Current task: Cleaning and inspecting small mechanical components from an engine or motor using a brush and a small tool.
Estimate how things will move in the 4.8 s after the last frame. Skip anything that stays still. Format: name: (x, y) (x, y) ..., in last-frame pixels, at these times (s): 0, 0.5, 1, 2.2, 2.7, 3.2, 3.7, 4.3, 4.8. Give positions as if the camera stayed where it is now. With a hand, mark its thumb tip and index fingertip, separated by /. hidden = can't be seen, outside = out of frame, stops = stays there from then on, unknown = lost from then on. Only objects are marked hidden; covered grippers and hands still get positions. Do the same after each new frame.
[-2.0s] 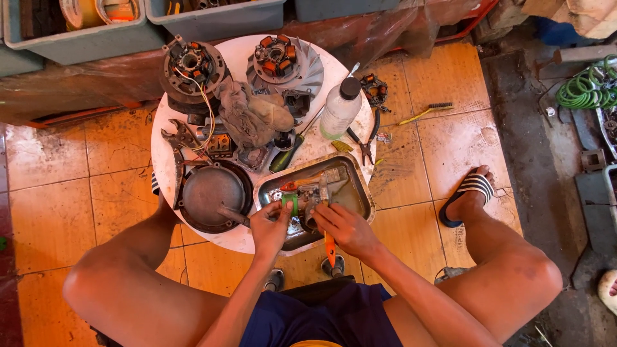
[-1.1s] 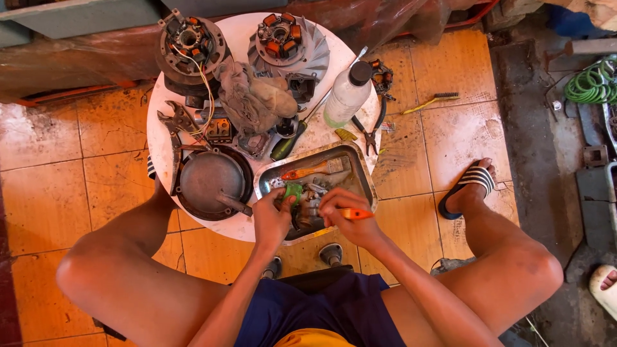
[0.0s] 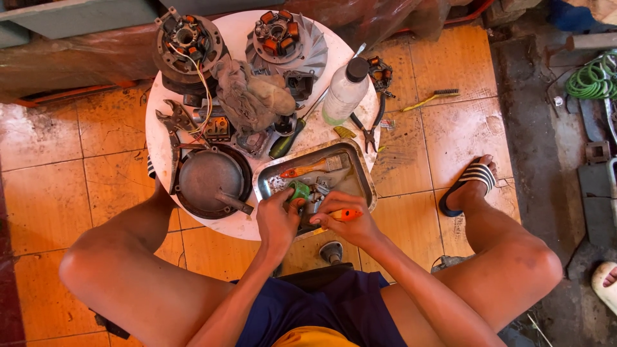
brush with bright orange handle: (336, 214) (335, 212) (339, 211) (350, 194) (340, 189) (339, 181) (351, 180) (344, 183) (341, 193)
right hand: (312, 217)/(318, 223) (314, 208)/(318, 213) (319, 201)/(324, 214) (328, 183)/(333, 199) (324, 177)/(328, 197) (320, 170)/(325, 193) (339, 162)/(338, 182) (330, 170)/(337, 188) (327, 180)/(332, 200)

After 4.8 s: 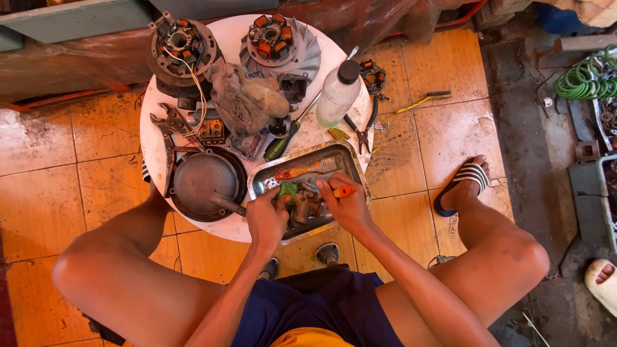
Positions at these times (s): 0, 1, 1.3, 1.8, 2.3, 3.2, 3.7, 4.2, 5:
brush with bright orange handle: (335, 194) (331, 205) (323, 210) (331, 205) (337, 205) (335, 226) (341, 207) (350, 192) (333, 204)
right hand: (321, 181)/(326, 201) (311, 199)/(319, 218) (306, 202)/(317, 216) (317, 190)/(323, 210) (320, 193)/(322, 211) (317, 210)/(328, 227) (323, 195)/(331, 212) (336, 180)/(333, 200) (315, 192)/(313, 203)

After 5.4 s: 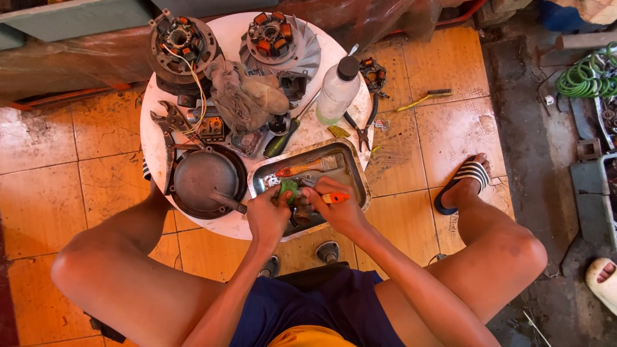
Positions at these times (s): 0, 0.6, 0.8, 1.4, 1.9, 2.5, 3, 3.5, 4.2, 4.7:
brush with bright orange handle: (326, 199) (325, 195) (326, 197) (326, 198) (323, 205) (326, 203) (328, 205) (321, 214) (331, 193) (334, 195)
right hand: (308, 187)/(312, 202) (310, 183)/(313, 197) (306, 187)/(314, 202) (306, 188)/(312, 202) (303, 196)/(307, 203) (305, 193)/(307, 203) (306, 196)/(307, 201) (300, 205)/(306, 209) (314, 184)/(317, 196) (313, 189)/(315, 198)

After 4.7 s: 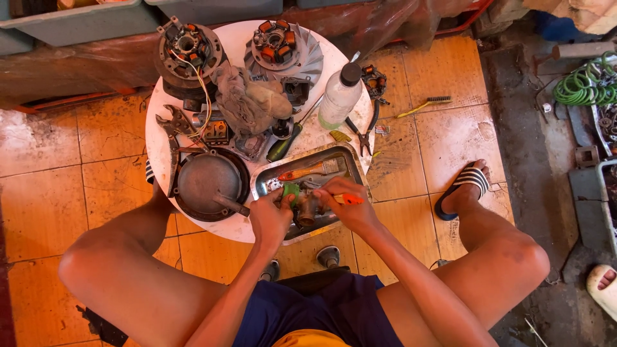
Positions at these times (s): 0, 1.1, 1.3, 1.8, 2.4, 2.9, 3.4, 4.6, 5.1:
right hand: (315, 191)/(318, 200) (315, 186)/(325, 202) (319, 184)/(326, 203) (319, 184)/(321, 194) (325, 182)/(330, 194) (320, 188)/(325, 199) (319, 191)/(329, 203) (310, 201)/(311, 211) (311, 199)/(317, 212)

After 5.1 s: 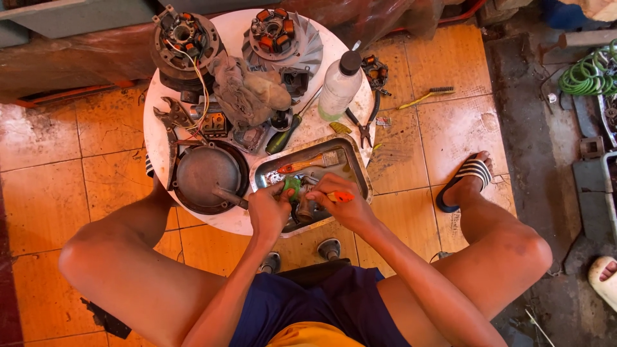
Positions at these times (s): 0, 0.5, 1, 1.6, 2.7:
brush with bright orange handle: (329, 197) (333, 203) (336, 202) (344, 192) (347, 196)
right hand: (310, 191)/(316, 205) (313, 196)/(320, 208) (316, 195)/(323, 207) (326, 184)/(328, 200) (331, 189)/(336, 200)

